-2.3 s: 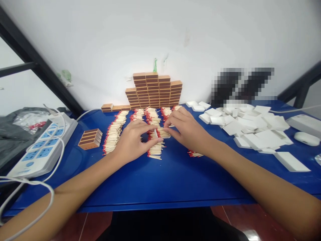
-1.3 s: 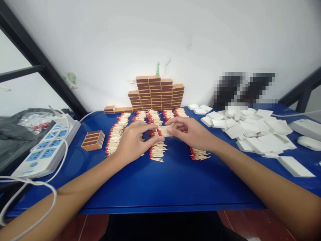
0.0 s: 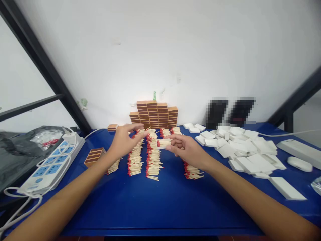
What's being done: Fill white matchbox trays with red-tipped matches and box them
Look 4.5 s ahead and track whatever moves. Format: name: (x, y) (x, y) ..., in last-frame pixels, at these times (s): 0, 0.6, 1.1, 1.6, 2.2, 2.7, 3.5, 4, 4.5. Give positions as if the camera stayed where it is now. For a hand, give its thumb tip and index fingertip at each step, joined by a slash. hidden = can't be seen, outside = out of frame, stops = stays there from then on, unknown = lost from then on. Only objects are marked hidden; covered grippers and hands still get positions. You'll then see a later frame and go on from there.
white matchbox tray: (164, 143) (168, 138) (168, 138) (170, 137) (169, 137) (162, 146) stops
orange-brown matchbox sleeve: (96, 153) (96, 153) (96, 153) (97, 153) (108, 137) (147, 140) (148, 146) (151, 146) (149, 145)
orange-brown matchbox sleeve: (97, 150) hidden hidden (99, 150) (104, 146) (108, 143) stops
left hand: (148, 133)/(145, 127) (136, 116)/(132, 113) (112, 149)/(103, 141) (107, 153)/(97, 152) (115, 139)/(109, 132) (152, 149)/(145, 130) (148, 150)/(149, 144) (147, 152)/(153, 143) (150, 151)/(147, 140)
right hand: (165, 147)/(164, 141) (169, 142)/(168, 136) (170, 141)/(169, 136) (171, 141)/(170, 135) (171, 141)/(170, 135) (164, 151)/(160, 141) (168, 145)/(163, 142) (164, 147)/(162, 143) (165, 147)/(162, 140)

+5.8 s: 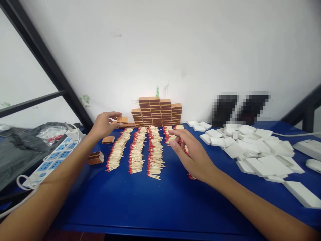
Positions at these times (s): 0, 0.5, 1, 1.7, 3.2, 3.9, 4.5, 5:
white matchbox tray: (206, 139) (206, 139) (206, 139) (206, 138) (154, 146) (149, 141) (151, 145) (158, 155)
small bunch of red-tipped matches: hidden hidden hidden hidden hidden (154, 177) (154, 180) (159, 157)
left hand: (125, 124)/(122, 115) (124, 122)/(123, 122) (126, 121)/(126, 121) (127, 136)/(128, 133) (155, 154)/(154, 143) (147, 146)/(146, 137) (150, 151)/(149, 142) (158, 164)/(159, 150)
right hand: (171, 141)/(166, 133) (171, 142)/(167, 141) (172, 140)/(169, 142) (203, 133)/(208, 135) (171, 144)/(171, 142) (160, 166)/(160, 163) (156, 177)/(159, 180) (163, 157)/(165, 159)

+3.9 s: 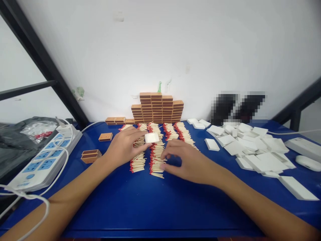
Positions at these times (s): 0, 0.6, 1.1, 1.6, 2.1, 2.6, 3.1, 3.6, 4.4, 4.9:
white matchbox tray: (152, 138) (154, 142) (162, 153) (163, 155) (153, 139) (159, 149) (158, 146) (155, 144) (161, 151) (159, 144)
small bunch of red-tipped matches: (158, 175) (157, 179) (163, 154) (164, 156) hidden hidden hidden hidden hidden hidden
red-tipped match: hidden hidden hidden hidden (167, 164) (167, 150) (169, 143) (172, 144) (162, 151) hidden
left hand: (150, 144)/(149, 134) (153, 148)/(152, 138) (163, 162)/(163, 147) (162, 164)/(165, 150) (152, 146)/(149, 135) (158, 157)/(157, 144) (158, 154)/(156, 142) (155, 150)/(152, 140) (161, 159)/(159, 146) (157, 153)/(155, 140)
right hand: (163, 164)/(164, 161) (160, 176)/(162, 178) (167, 154)/(169, 156) (169, 157)/(170, 159) (170, 160)/(173, 163) (171, 153)/(172, 155) (175, 146)/(173, 147) (178, 143)/(178, 144) (168, 149)/(169, 151) (169, 155)/(169, 157)

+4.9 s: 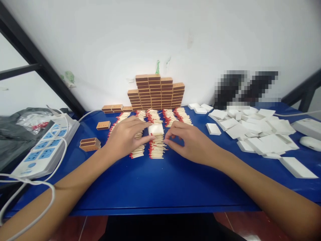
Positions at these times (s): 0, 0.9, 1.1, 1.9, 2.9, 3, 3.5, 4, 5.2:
white matchbox tray: (156, 130) (154, 129) (154, 129) (159, 137) (156, 133) (156, 134) (156, 134) (156, 135) (155, 132)
small bunch of red-tipped matches: hidden (156, 158) (155, 157) (160, 139) hidden hidden hidden hidden hidden
small bunch of red-tipped matches: hidden hidden hidden hidden (156, 157) (156, 157) (157, 158) (159, 149) hidden
left hand: (155, 139)/(153, 126) (153, 137)/(151, 125) (153, 137)/(151, 126) (161, 146)/(159, 133) (155, 142)/(152, 129) (155, 142)/(153, 129) (155, 143)/(153, 129) (155, 143)/(153, 130) (155, 139)/(153, 128)
right hand: (168, 141)/(168, 143) (162, 157)/(161, 160) (162, 157)/(161, 160) (166, 138)/(166, 139) (162, 154)/(163, 157) (162, 153)/(163, 156) (163, 154)/(164, 157) (165, 148)/(167, 151) (162, 155)/(161, 159)

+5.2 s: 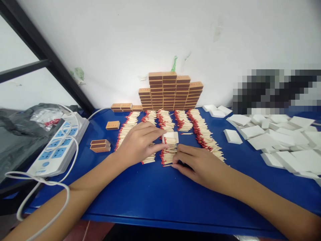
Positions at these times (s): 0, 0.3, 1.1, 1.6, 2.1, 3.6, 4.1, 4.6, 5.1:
white matchbox tray: (171, 139) (170, 138) (171, 140) (170, 140) (174, 143) (170, 139) (176, 145) (173, 141) (172, 140)
small bunch of red-tipped matches: (168, 165) (169, 164) (168, 164) (169, 166) (176, 144) hidden hidden hidden hidden
small bunch of red-tipped matches: hidden hidden hidden hidden hidden (169, 163) (176, 145) hidden hidden
left hand: (170, 147)/(168, 134) (169, 147)/(167, 134) (170, 149)/(169, 136) (170, 148)/(168, 136) (172, 153)/(171, 137) (169, 148)/(167, 135) (175, 154)/(173, 139) (172, 150)/(169, 135) (170, 148)/(169, 136)
right hand: (175, 163)/(174, 167) (176, 163)/(174, 165) (176, 163)/(173, 163) (176, 163)/(176, 165) (185, 146)/(186, 146) (176, 161)/(176, 164) (185, 145)/(186, 147) (179, 158)/(176, 159) (175, 161)/(171, 162)

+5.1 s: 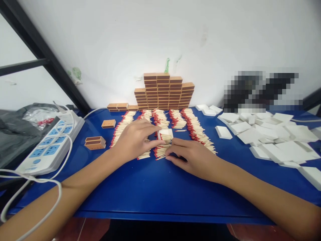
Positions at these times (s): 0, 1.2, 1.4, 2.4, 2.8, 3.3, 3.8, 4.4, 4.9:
small bunch of red-tipped matches: hidden hidden hidden hidden (162, 159) (162, 160) (171, 137) hidden hidden
right hand: (169, 156)/(166, 157) (171, 157)/(171, 160) (170, 158)/(170, 160) (173, 148)/(171, 148) (169, 156)/(166, 158) (169, 157)/(169, 160) (178, 137)/(178, 138) (181, 133)/(178, 133) (187, 145)/(192, 148)

